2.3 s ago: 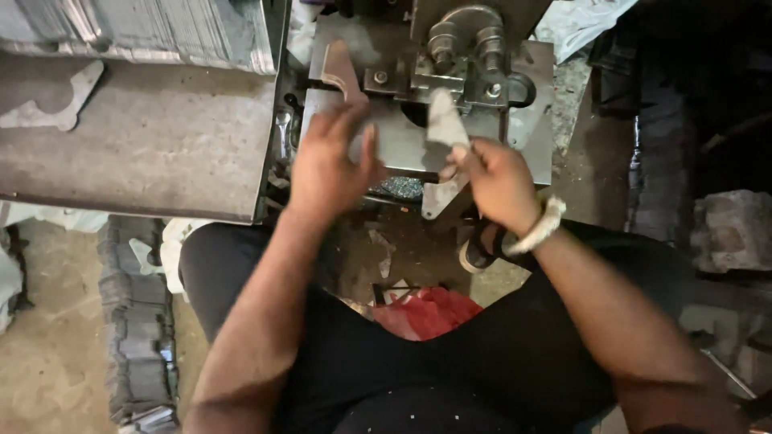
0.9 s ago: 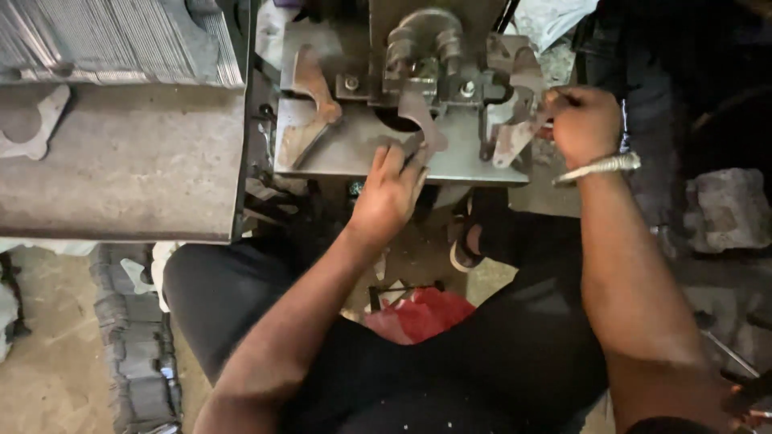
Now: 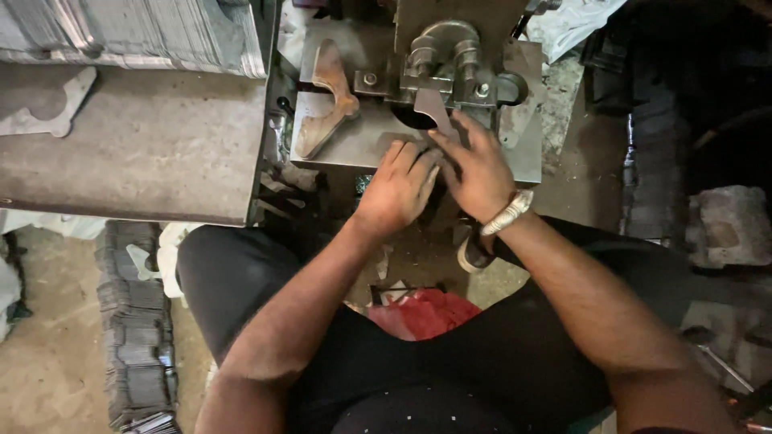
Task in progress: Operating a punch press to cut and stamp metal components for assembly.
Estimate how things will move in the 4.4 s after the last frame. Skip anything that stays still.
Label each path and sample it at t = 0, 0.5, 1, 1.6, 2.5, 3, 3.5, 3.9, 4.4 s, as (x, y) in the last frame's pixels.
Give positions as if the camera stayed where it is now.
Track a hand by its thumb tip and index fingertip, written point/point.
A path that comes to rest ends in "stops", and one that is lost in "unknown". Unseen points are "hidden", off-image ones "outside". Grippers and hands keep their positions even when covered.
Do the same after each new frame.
notched metal plate: (444, 130) (444, 141) (443, 137) (518, 138) (533, 97) (533, 97) (533, 97) (533, 97) hidden
notched metal plate: (341, 100) (341, 100) (347, 92) (439, 131) (442, 131) (443, 158) (442, 136) (442, 132) (541, 125)
notched metal plate: hidden hidden hidden (345, 96) (345, 96) (345, 96) (345, 96) (345, 96) (445, 134)
left hand: (436, 177)/(437, 152) (336, 135)/(330, 112) (342, 123)/(341, 105) (431, 174)/(434, 148) (433, 174)/(437, 144) (357, 141)/(351, 112) (333, 133)/(330, 112) (331, 130)/(329, 109) (425, 173)/(436, 149)
right hand: (451, 168)/(437, 134) (445, 130)/(436, 143) (444, 119)/(435, 133) (522, 133)/(522, 128) (457, 160)/(451, 126) (443, 148)/(436, 157) (441, 118)/(434, 129) (444, 125)/(438, 134) (555, 114)/(546, 114)

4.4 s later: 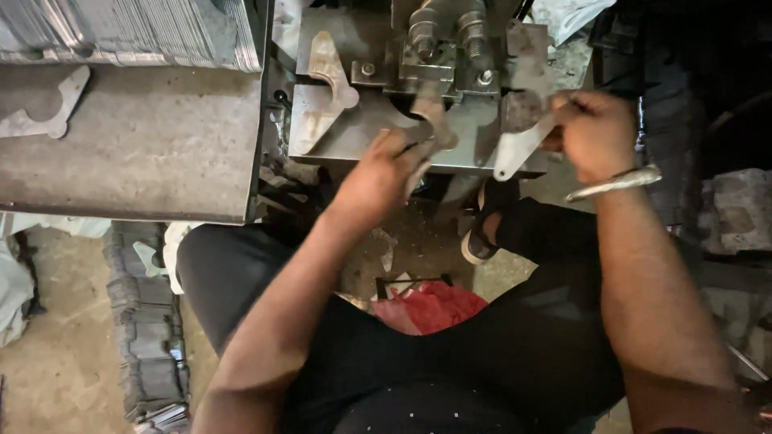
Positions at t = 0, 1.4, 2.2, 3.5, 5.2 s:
blue keypad phone: hidden hidden hidden (611, 302) (136, 192)
notched metal plate: (542, 115) (531, 82) (531, 82) hidden hidden
notched metal plate: (439, 128) (444, 140) (434, 122) (511, 99) hidden
left hand: (420, 169)/(431, 143) (345, 131)/(328, 100) (411, 173)/(407, 145) (583, 275)/(598, 260) (150, 192)/(122, 168)
right hand: (556, 103)/(546, 104) (445, 132)/(436, 141) (442, 116)/(433, 119) (657, 169)/(679, 155) unknown

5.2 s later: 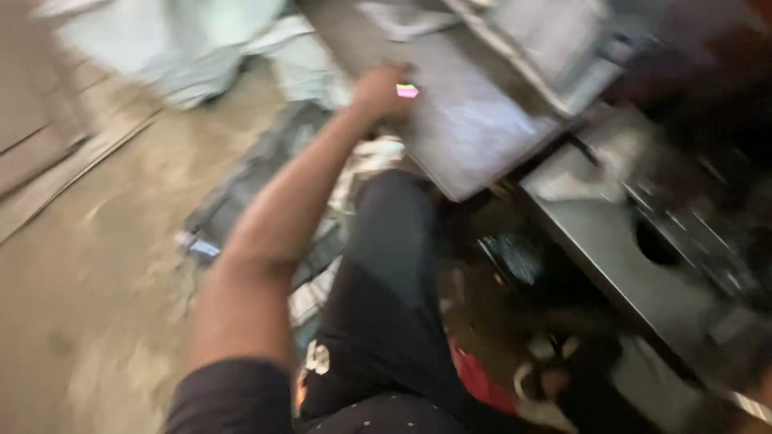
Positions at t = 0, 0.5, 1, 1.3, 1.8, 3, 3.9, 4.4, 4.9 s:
notched metal plate: (648, 161) (648, 161) (639, 177) (666, 190) (687, 240) (671, 261) (694, 270) (694, 261) (698, 258)
left hand: (407, 100)/(407, 69) (622, 194)/(621, 170) (601, 196)/(613, 173) (625, 220)/(648, 191) (645, 265)/(665, 242) (626, 300)/(638, 292) (643, 298)/(665, 278) (644, 291)/(672, 269) (645, 297)/(672, 278)

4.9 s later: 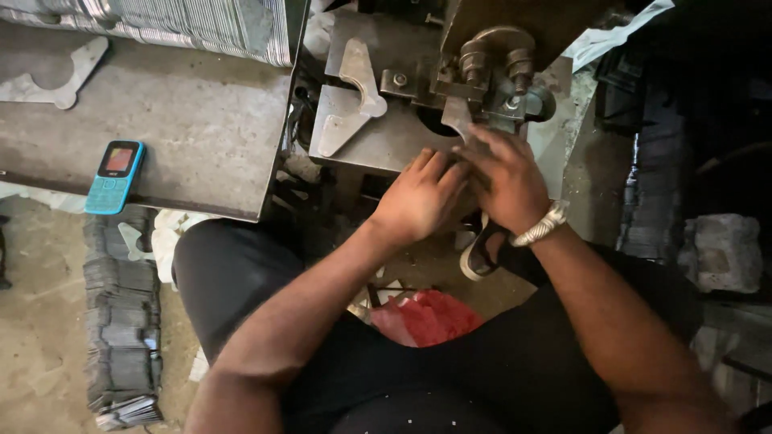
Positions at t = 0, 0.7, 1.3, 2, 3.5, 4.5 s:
notched metal plate: (466, 135) (470, 140) (468, 147) (556, 109) (564, 111) hidden
notched metal plate: (369, 100) (369, 100) (421, 117) (473, 136) (469, 142) (562, 108)
notched metal plate: hidden hidden (373, 93) (373, 93) (373, 93) (473, 130)
left hand: (459, 191)/(464, 162) (359, 140)/(354, 105) (403, 158)/(409, 130) (466, 179)/(469, 147) (358, 131)/(360, 106) (456, 181)/(468, 151)
right hand: (471, 174)/(458, 147) (472, 122)/(462, 135) (475, 139)/(467, 143) (568, 95)/(572, 89) (471, 123)/(460, 135) (573, 90)/(577, 84)

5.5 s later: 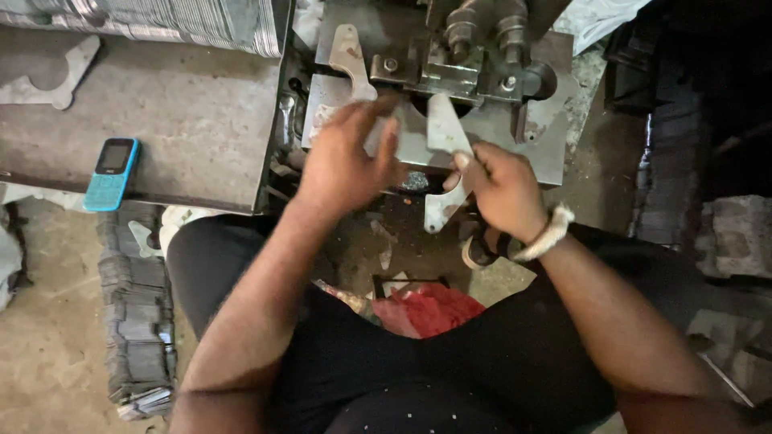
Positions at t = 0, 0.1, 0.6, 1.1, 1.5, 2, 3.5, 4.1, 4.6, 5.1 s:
notched metal plate: (460, 162) (466, 148) (462, 132) (471, 140) (585, 102) hidden (573, 91) hidden hidden hidden
notched metal plate: (359, 83) (359, 83) (359, 83) (441, 133) (473, 126) (476, 124) (466, 131) (583, 99) (578, 93) (571, 87)
notched metal plate: hidden hidden hidden (369, 87) (369, 87) (369, 87) (410, 104) (476, 120) (473, 119) (459, 163)
left hand: (398, 137)/(389, 106) (359, 127)/(345, 97) (349, 124)/(344, 97) (432, 167)/(440, 139) (461, 173)/(464, 141) (463, 174)/(466, 141) (396, 144)/(397, 111) (461, 172)/(467, 136) (456, 173)/(462, 136) (462, 180)/(456, 137)
right hand: (460, 167)/(459, 168) (464, 135)/(456, 149) (463, 113)/(454, 127) (482, 132)/(478, 130) (602, 84)/(602, 82) (552, 107)/(552, 92) (469, 111)/(462, 123) (604, 87)/(602, 86) (554, 95)/(564, 81) (471, 180)/(464, 158)

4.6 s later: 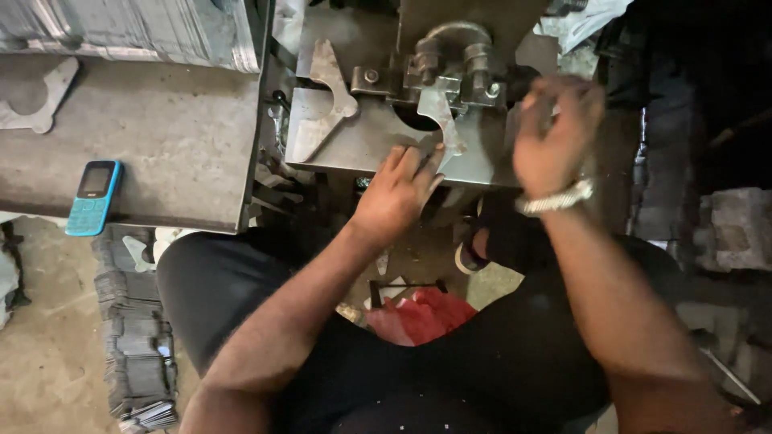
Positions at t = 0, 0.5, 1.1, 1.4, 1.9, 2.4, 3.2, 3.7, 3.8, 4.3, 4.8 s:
notched metal plate: (449, 130) (434, 177) (444, 142) (441, 140) (507, 147) (549, 102) (549, 88) (549, 88) (549, 88) (549, 88) hidden
notched metal plate: (341, 102) (341, 102) (341, 102) (340, 90) (443, 134) (450, 136) (422, 181) (444, 138) (445, 138) (440, 137) (570, 100)
notched metal plate: hidden hidden hidden hidden (341, 98) (341, 98) (341, 98) (341, 98) (341, 98) (417, 129) (453, 130)
left hand: (437, 183)/(440, 147) (439, 193)/(431, 150) (330, 136)/(322, 107) (335, 128)/(331, 99) (428, 174)/(432, 145) (437, 183)/(440, 148) (413, 171)/(410, 132) (333, 135)/(326, 110) (331, 133)/(327, 106) (394, 171)/(399, 151) (440, 176)/(443, 142)
right hand: (531, 102)/(541, 87) (450, 191)/(442, 170) (447, 113)/(439, 127) (446, 113)/(436, 128) (520, 141)/(513, 136) (561, 80)/(565, 75) (453, 189)/(444, 170) (450, 116)/(442, 128) (450, 117)/(440, 130) (449, 129)/(446, 129) (585, 83)/(578, 86)

